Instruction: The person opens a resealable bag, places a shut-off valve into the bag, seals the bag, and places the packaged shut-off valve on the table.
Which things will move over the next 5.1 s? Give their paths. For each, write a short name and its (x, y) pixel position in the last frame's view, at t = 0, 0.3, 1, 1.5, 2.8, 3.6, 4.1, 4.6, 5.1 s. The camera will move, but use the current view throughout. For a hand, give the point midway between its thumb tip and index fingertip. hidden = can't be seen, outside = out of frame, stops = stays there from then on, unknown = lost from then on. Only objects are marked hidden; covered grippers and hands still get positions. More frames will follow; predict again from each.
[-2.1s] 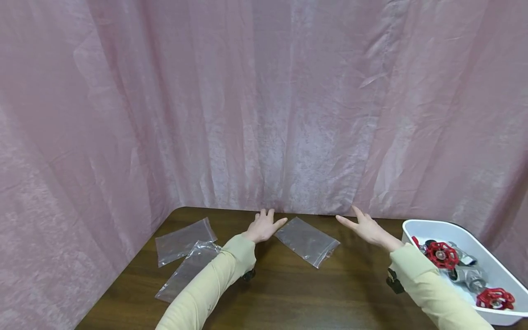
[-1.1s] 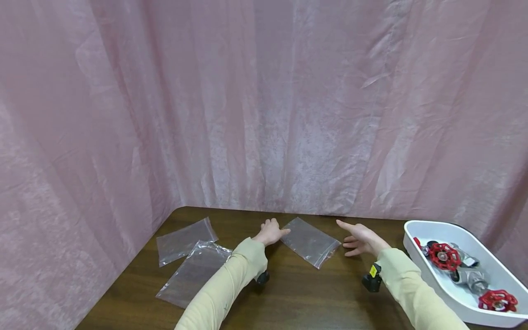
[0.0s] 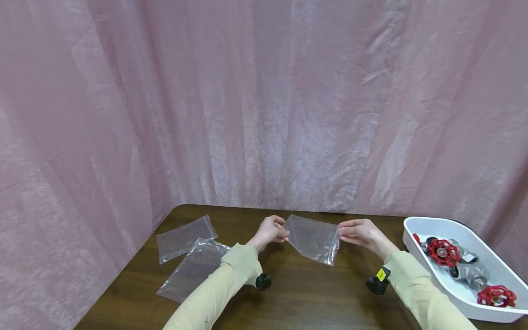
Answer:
clear resealable plastic bag: (314, 239) (318, 237) (322, 238) (312, 223) (328, 229) (327, 235) (323, 237) (323, 237) (327, 239)
left hand: (285, 227) (287, 228) (299, 237) (290, 226) (306, 214) (317, 216) (315, 223) (317, 227) (318, 234)
right hand: (337, 227) (342, 221) (348, 215) (342, 222) (341, 215) (331, 220) (329, 218) (327, 219) (330, 212)

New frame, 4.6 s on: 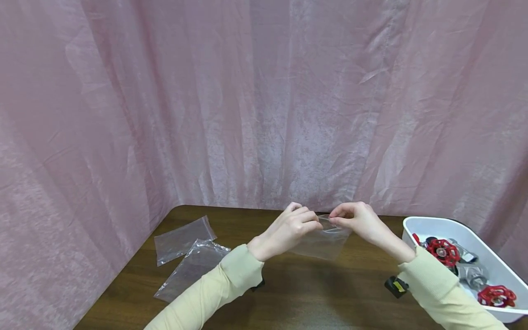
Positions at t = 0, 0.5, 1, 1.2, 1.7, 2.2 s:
left hand: (316, 228) (317, 235) (321, 241) (322, 240) (314, 226) (314, 230)

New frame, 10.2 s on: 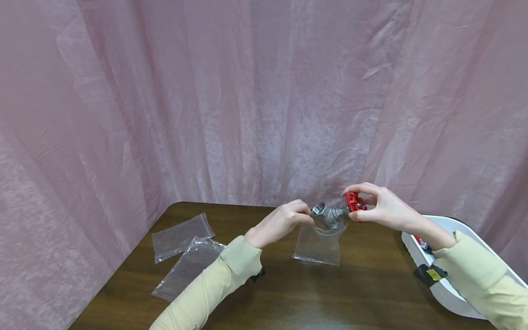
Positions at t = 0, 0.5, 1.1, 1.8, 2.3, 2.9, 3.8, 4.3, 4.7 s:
clear resealable plastic bag: (318, 242) (319, 244) (322, 250) (321, 255) (319, 257) (319, 258) (320, 258) (322, 255) (322, 251)
metal shut-off valve with red handwheel: (338, 211) (339, 219) (334, 228) (330, 238) (329, 247) stops
left hand: (306, 220) (308, 226) (311, 230) (312, 238) (312, 242) (312, 243) (313, 243) stops
right hand: (343, 204) (340, 211) (331, 223) (325, 232) (324, 239) (320, 240) (340, 244) (343, 239) (342, 233)

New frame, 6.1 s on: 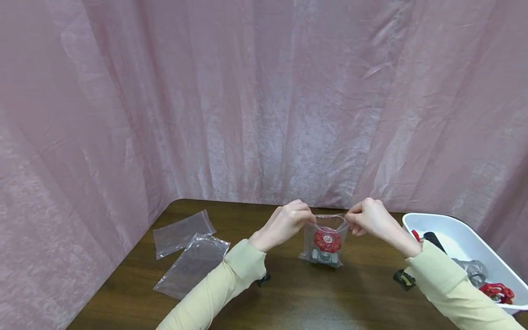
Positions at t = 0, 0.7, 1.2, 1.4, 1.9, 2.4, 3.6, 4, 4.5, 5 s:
right hand: (344, 219) (337, 229) (338, 221) (339, 221) (340, 221) (341, 221) (313, 217) stops

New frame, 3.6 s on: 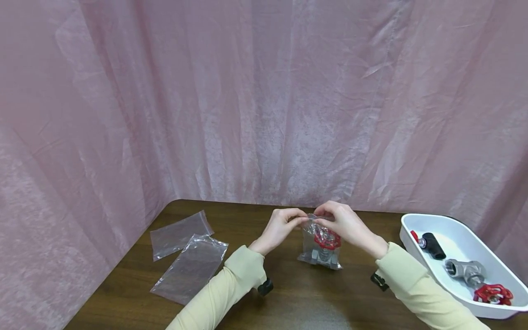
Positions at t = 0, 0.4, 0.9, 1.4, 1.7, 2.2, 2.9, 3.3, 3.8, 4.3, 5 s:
right hand: (312, 218) (312, 220) (312, 220) (312, 220) (312, 220) (316, 221) (318, 221) (321, 223) (322, 222) (328, 223) (328, 222)

